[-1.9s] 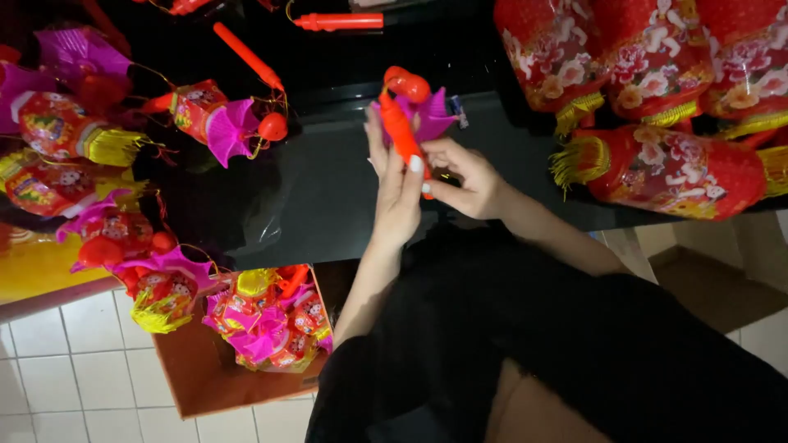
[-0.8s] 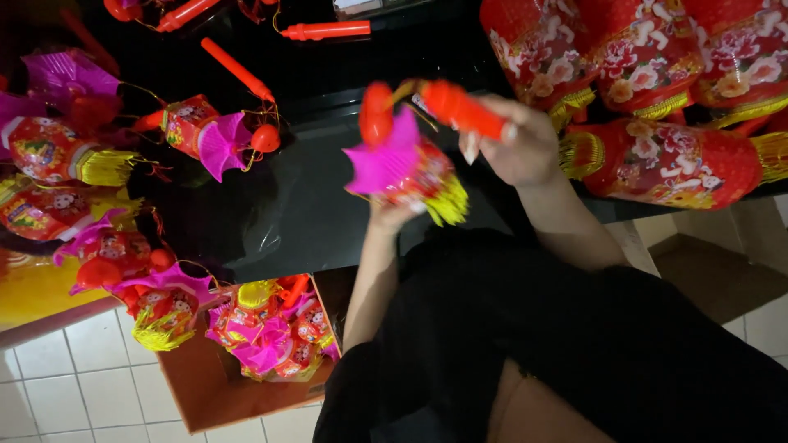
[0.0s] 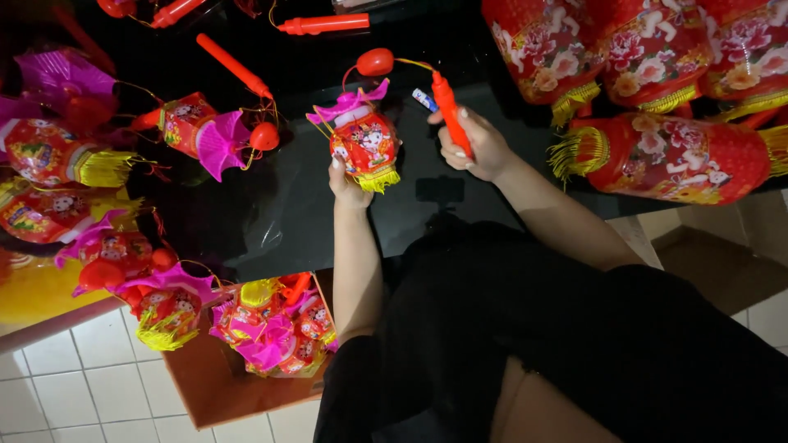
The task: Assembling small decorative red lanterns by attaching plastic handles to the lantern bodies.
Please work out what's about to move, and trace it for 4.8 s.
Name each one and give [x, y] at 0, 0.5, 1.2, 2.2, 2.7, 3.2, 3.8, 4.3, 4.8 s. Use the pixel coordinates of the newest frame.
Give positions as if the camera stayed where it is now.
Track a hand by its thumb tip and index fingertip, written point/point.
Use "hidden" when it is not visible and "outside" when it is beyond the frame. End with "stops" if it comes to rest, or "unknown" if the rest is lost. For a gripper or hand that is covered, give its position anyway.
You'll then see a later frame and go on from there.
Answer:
small red lantern with pink top and yellow tassel: [364, 140] [368, 140] [377, 142] [379, 142] [379, 142] [364, 143] [314, 176] stops
red plastic lantern handle tube: [452, 116] [460, 116] [464, 110] [459, 114] [460, 115] [449, 111] [440, 117] [451, 115] [429, 123]
left hand: [334, 152]/[359, 122] [338, 155]/[362, 128] [357, 159]/[368, 126] [362, 156]/[376, 125] [362, 158]/[376, 126] [363, 161]/[351, 124] [359, 181]/[330, 171] [430, 119]/[428, 106] [413, 120]/[415, 98]
right hand: [461, 108]/[433, 116] [468, 107]/[459, 145] [480, 100]/[459, 140] [467, 106]/[456, 140] [469, 106]/[455, 140] [455, 109]/[437, 123] [444, 121]/[439, 131] [460, 112]/[447, 111] [453, 135]/[441, 140]

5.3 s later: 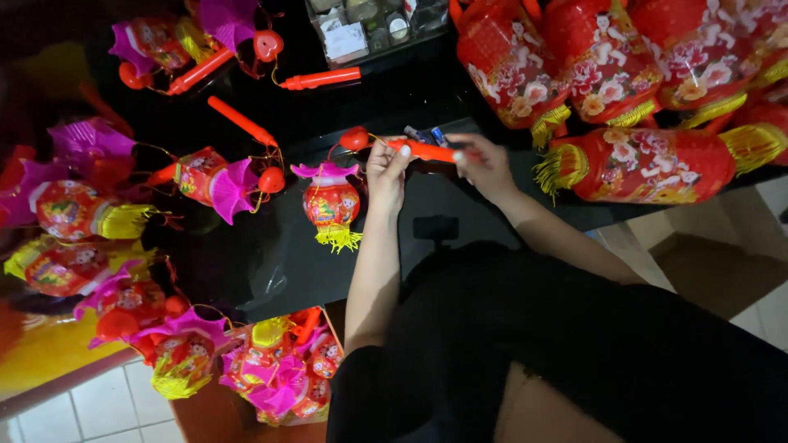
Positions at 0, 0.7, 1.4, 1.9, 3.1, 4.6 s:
red plastic lantern handle tube: [428, 151] [424, 149] [430, 144] [431, 149] [381, 156] [400, 160]
blue and white AA battery: [415, 134] [415, 134] [415, 134] [415, 134] [416, 135] [435, 138]
left hand: [407, 149]/[402, 138] [398, 146]/[393, 136] [396, 145]/[393, 135] [396, 145]/[393, 137] [371, 145]/[367, 151] [399, 151]/[383, 157]
right hand: [455, 155]/[449, 139] [458, 144]/[452, 151] [454, 150]/[455, 132] [450, 157]/[457, 137] [414, 142]/[412, 122] [433, 147]/[430, 126]

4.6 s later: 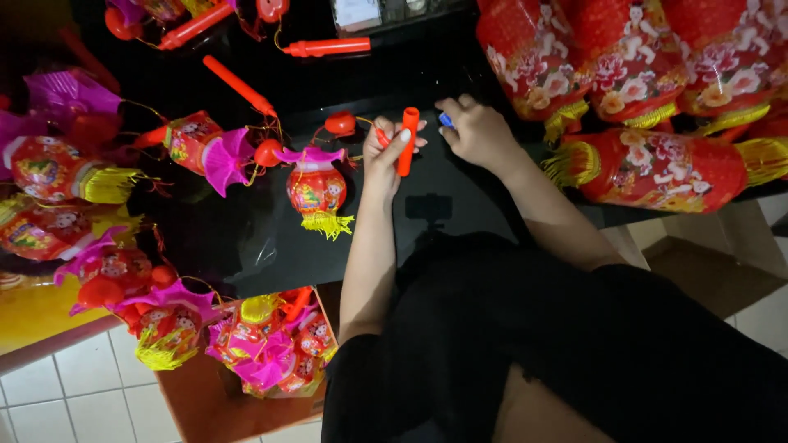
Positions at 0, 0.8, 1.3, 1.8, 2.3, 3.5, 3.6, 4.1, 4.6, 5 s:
red plastic lantern handle tube: [408, 141] [417, 150] [421, 151] [415, 146] [416, 127] [429, 143] [431, 142] [439, 137] stops
blue and white AA battery: hidden [460, 114] [449, 116] [424, 116] [409, 106] hidden hidden hidden hidden hidden
left hand: [407, 133]/[389, 137] [424, 145]/[401, 147] [429, 149]/[406, 148] [422, 136]/[400, 140] [414, 123]/[397, 134] [402, 123]/[403, 112] [407, 125]/[406, 109] [421, 125]/[416, 107] [423, 130]/[417, 112] [425, 131]/[410, 110]
right hand: [442, 130]/[441, 107] [441, 116]/[428, 111] [440, 124]/[445, 107] [430, 120]/[425, 112] [423, 150]/[427, 114] [432, 157]/[434, 137] [435, 154]/[437, 135] [445, 145]/[446, 128] [439, 151]/[442, 137] [434, 151]/[440, 136]

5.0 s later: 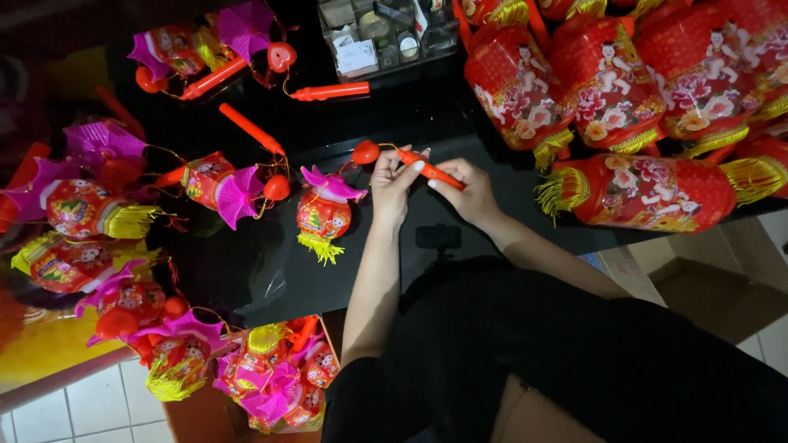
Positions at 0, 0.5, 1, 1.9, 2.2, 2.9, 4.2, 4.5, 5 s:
small red lantern with pink top and yellow tassel: [324, 213] [324, 213] [324, 213] [324, 213] [324, 213] [353, 198] [412, 162] [414, 168] [424, 158]
red plastic lantern handle tube: [433, 172] [434, 174] [435, 173] [440, 181] [440, 181] [444, 171] [465, 142] [460, 143] [454, 125]
left hand: [422, 165]/[407, 147] [423, 169]/[413, 147] [428, 169]/[417, 150] [429, 171]/[426, 144] [428, 174]/[426, 150] [375, 202]/[350, 174] [398, 172]/[397, 143] [428, 196]/[396, 147] [431, 190]/[384, 149]
right hand: [431, 183]/[436, 169] [430, 187]/[436, 165] [431, 185]/[432, 168] [445, 174]/[433, 189] [442, 176]/[438, 192] [446, 167]/[436, 174] [475, 125]/[447, 134] [458, 144]/[454, 133] [470, 178]/[468, 166]

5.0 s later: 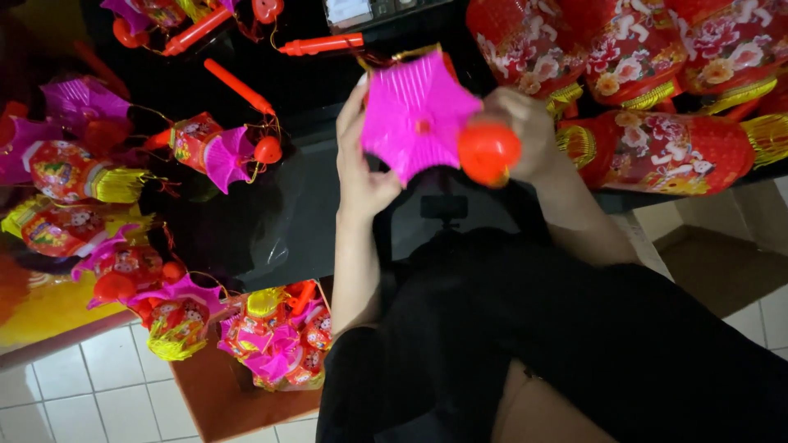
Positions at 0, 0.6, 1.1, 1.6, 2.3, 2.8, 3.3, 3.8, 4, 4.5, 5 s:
small red lantern with pink top and yellow tassel: [416, 108] [408, 139] [356, 151] [340, 143] stops
red plastic lantern handle tube: [453, 76] [468, 132] [456, 132] [467, 128] [455, 134] [453, 138] [451, 140] [452, 137] [433, 128] [432, 121] [430, 116]
left hand: [426, 147]/[374, 100] [426, 178]/[376, 136] [367, 163]/[328, 150] [443, 128]/[430, 115] [443, 123]/[450, 104] [446, 133]/[448, 114] [446, 137]/[449, 118] [444, 129]/[447, 109] [426, 125]/[424, 103] [404, 113]/[404, 94] [410, 115]/[408, 94]
right hand: [469, 135]/[468, 123] [474, 156]/[466, 138] [456, 113]/[443, 121] [465, 115]/[450, 121] [458, 128]/[446, 128] [454, 133]/[447, 144] [451, 136]/[455, 156] [451, 130]/[444, 144] [447, 137]/[436, 136] [448, 129]/[455, 152] [472, 113]/[472, 146]

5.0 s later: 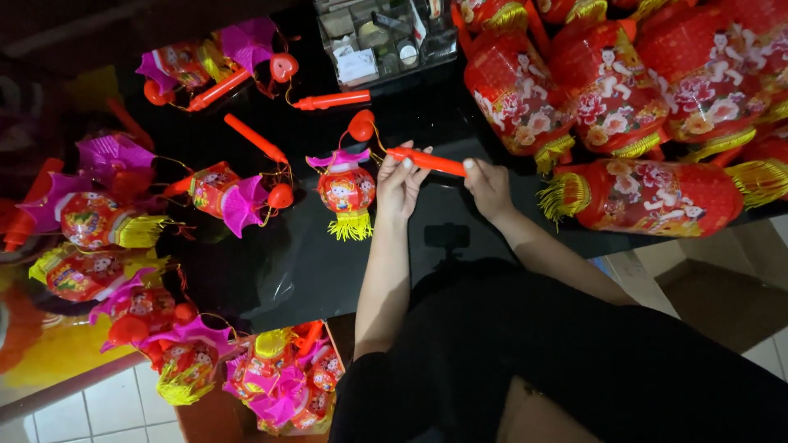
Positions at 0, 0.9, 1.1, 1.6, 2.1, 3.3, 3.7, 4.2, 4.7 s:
red plastic lantern handle tube: [431, 162] [436, 161] [441, 160] [442, 162] [428, 183] [425, 171] [424, 164] [417, 140] [449, 160]
blue and white AA battery: hidden hidden hidden hidden [403, 154] [423, 179] hidden hidden hidden
left hand: [412, 162]/[409, 143] [413, 159]/[413, 141] [413, 156]/[415, 140] [414, 156]/[417, 143] [393, 146]/[407, 144] [410, 148]/[426, 142] [387, 147]/[395, 134] [398, 148]/[396, 135] [406, 149]/[407, 140]
right hand: [470, 161]/[471, 190] [463, 164]/[467, 188] [461, 164]/[467, 179] [458, 167]/[468, 175] [438, 200]/[436, 188] [417, 182]/[419, 155] [418, 175]/[414, 154] [425, 148]/[419, 122] [439, 173]/[440, 157]

